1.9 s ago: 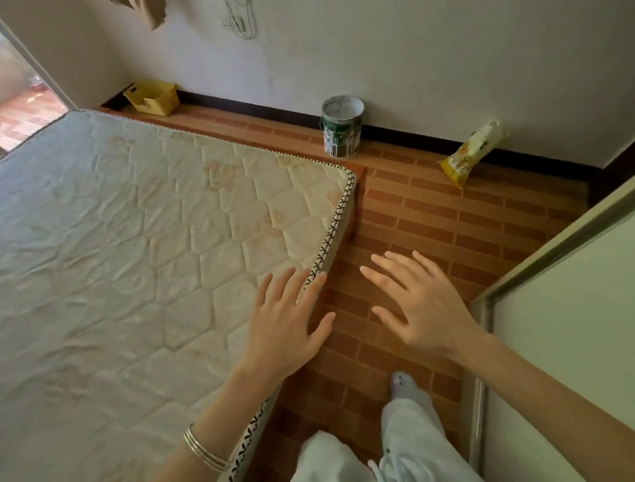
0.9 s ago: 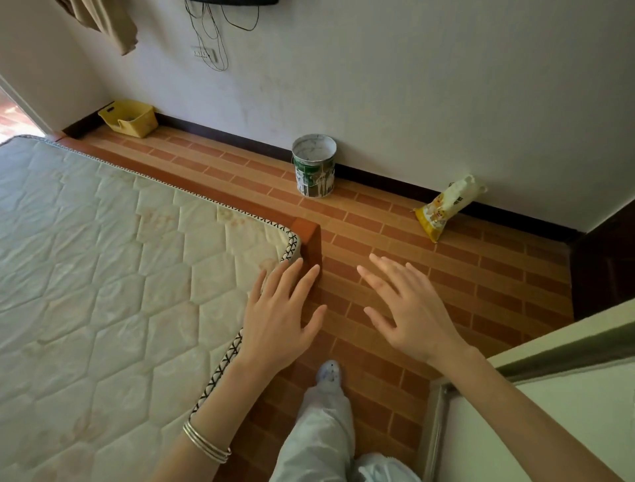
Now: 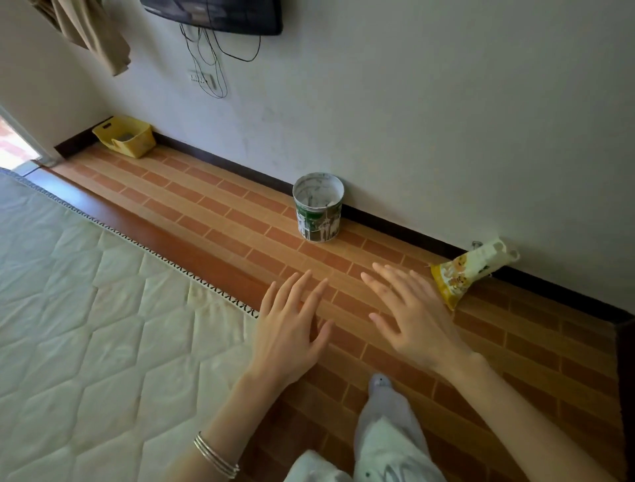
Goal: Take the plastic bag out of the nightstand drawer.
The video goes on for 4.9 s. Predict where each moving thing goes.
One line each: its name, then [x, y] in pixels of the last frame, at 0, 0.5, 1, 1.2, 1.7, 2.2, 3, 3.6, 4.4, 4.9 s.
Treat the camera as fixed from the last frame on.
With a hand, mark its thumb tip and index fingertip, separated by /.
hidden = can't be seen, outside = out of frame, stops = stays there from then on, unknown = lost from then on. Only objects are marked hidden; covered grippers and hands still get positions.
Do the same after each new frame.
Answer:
left hand: [333, 317]/[326, 278] [355, 195]/[342, 173] [305, 146]/[293, 135] [276, 114]/[264, 105] [234, 107]/[219, 101] [189, 74]/[176, 78] [91, 58]/[79, 54] [44, 30]/[32, 29] outside outside
right hand: [371, 312]/[366, 272] [384, 185]/[373, 160] [329, 139]/[317, 124] [297, 112]/[283, 96] [248, 95]/[235, 86] [200, 68]/[185, 59] [105, 52]/[93, 45] [60, 34]/[47, 25] outside outside

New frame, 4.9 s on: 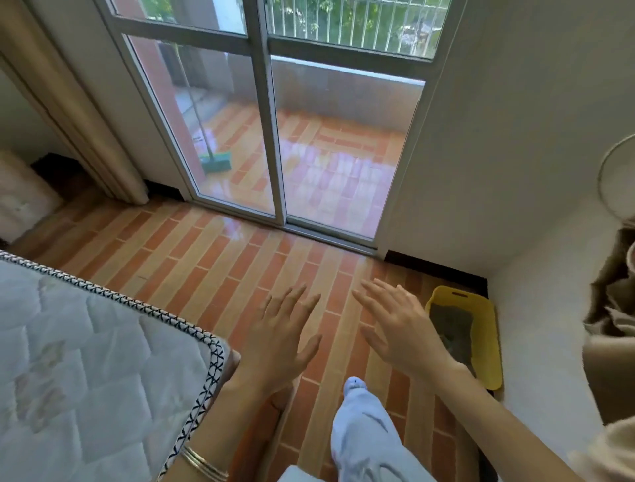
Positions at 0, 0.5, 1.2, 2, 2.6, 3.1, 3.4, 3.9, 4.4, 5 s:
left hand: [319, 333]/[316, 295] [299, 224]/[288, 205] [174, 136]/[163, 126] [80, 91]/[68, 91] outside outside outside outside outside outside
right hand: [359, 327]/[355, 292] [332, 209]/[323, 190] [202, 122]/[192, 111] [104, 84]/[88, 74] outside outside outside outside outside outside

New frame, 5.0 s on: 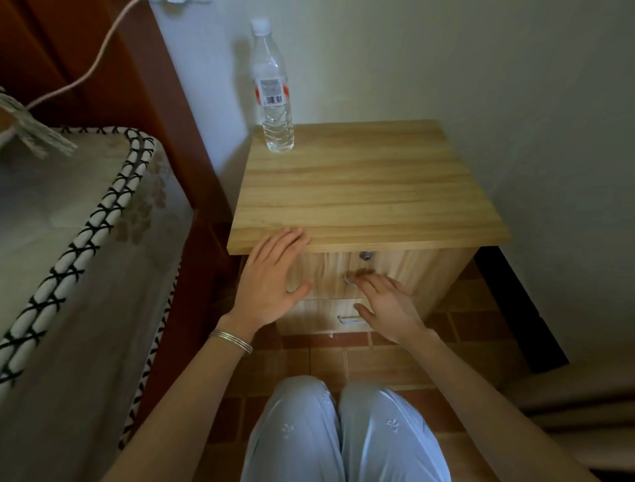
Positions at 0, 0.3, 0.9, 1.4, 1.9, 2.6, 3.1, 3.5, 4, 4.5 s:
wooden drawer with lock and metal handle: [359, 271] [362, 278] [374, 329] [369, 340] [372, 336] [372, 336] [372, 336] [372, 336] [376, 338] [372, 324]
translucent plastic bag: hidden hidden [348, 292] [348, 292] [334, 283] [363, 282] [422, 354] [424, 409] [417, 407] [412, 381]
left hand: [315, 274]/[306, 234] [318, 277]/[306, 232] [317, 279]/[307, 231] [308, 306]/[298, 271] [311, 320]/[302, 293] [315, 328]/[304, 283] [348, 370]/[351, 329] [341, 388]/[352, 351] [344, 376]/[362, 341] [336, 346]/[354, 312]
right hand: [356, 306]/[352, 277] [354, 314]/[352, 284] [370, 372]/[362, 347] [383, 360]/[375, 332] [335, 314]/[336, 268] [372, 280]/[358, 267] [453, 371]/[440, 352] [451, 424]/[438, 411] [441, 415]/[428, 403] [440, 388]/[427, 375]

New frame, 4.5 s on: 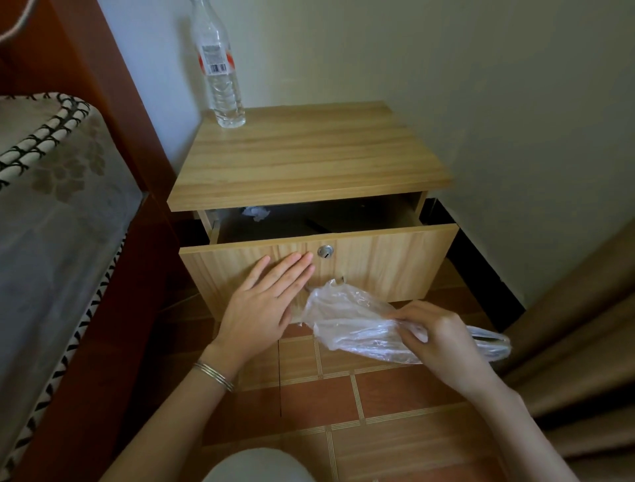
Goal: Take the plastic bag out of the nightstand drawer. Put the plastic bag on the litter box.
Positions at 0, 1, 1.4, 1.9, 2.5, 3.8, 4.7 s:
wooden drawer with lock and metal handle: [325, 270] [311, 1] [311, 1] [311, 1] hidden hidden hidden
translucent plastic bag: [372, 326] [432, 214] hidden hidden hidden hidden hidden
left hand: [291, 300]/[308, 263] [342, 165]/[350, 142] unknown
right hand: [400, 329]/[385, 316] [481, 222]/[456, 204] unknown

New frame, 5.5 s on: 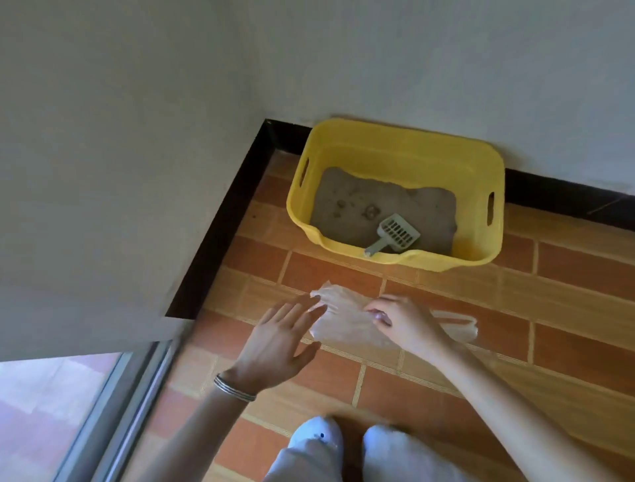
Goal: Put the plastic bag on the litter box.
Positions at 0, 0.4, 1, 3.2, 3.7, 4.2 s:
translucent plastic bag: [365, 318] [359, 321] [368, 319] [381, 365] [366, 368] [378, 336]
left hand: [318, 345]/[322, 310] [329, 337]/[330, 310] [347, 344]/[353, 323] [365, 336]/[362, 333] [361, 360]/[361, 339] [343, 361]/[333, 342]
right hand: [375, 315]/[361, 307] [366, 323]/[355, 320] [396, 339]/[399, 317] unknown

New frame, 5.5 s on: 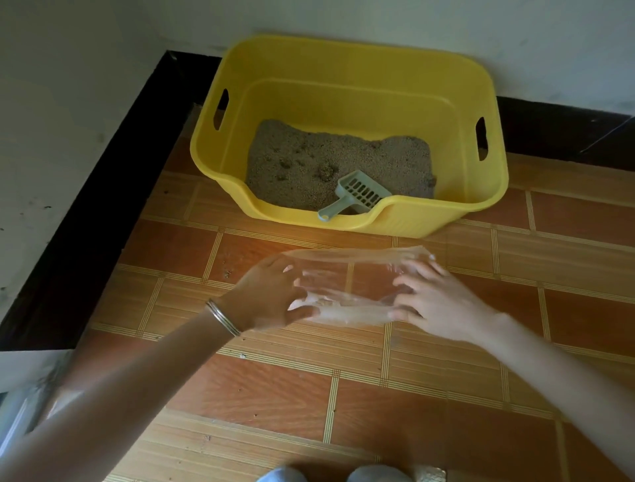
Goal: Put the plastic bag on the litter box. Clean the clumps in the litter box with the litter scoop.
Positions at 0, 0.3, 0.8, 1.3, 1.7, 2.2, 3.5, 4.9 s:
pale green slotted litter scoop: [358, 193] [358, 193] [358, 193] [358, 193] [346, 187] [345, 189] [428, 156] [426, 160]
left hand: [317, 306]/[294, 308] [305, 332]/[328, 318] [299, 320]/[301, 303] [309, 276]/[314, 263] [280, 232]/[288, 207] [283, 223]/[283, 211] [404, 217]/[396, 197] [353, 208]/[344, 204]
right hand: [387, 313]/[395, 308] [381, 312]/[372, 290] [379, 312]/[388, 301] [373, 283]/[372, 278] [332, 217]/[321, 186] [329, 208]/[325, 197] [446, 136]/[449, 131] [447, 136]/[435, 132]

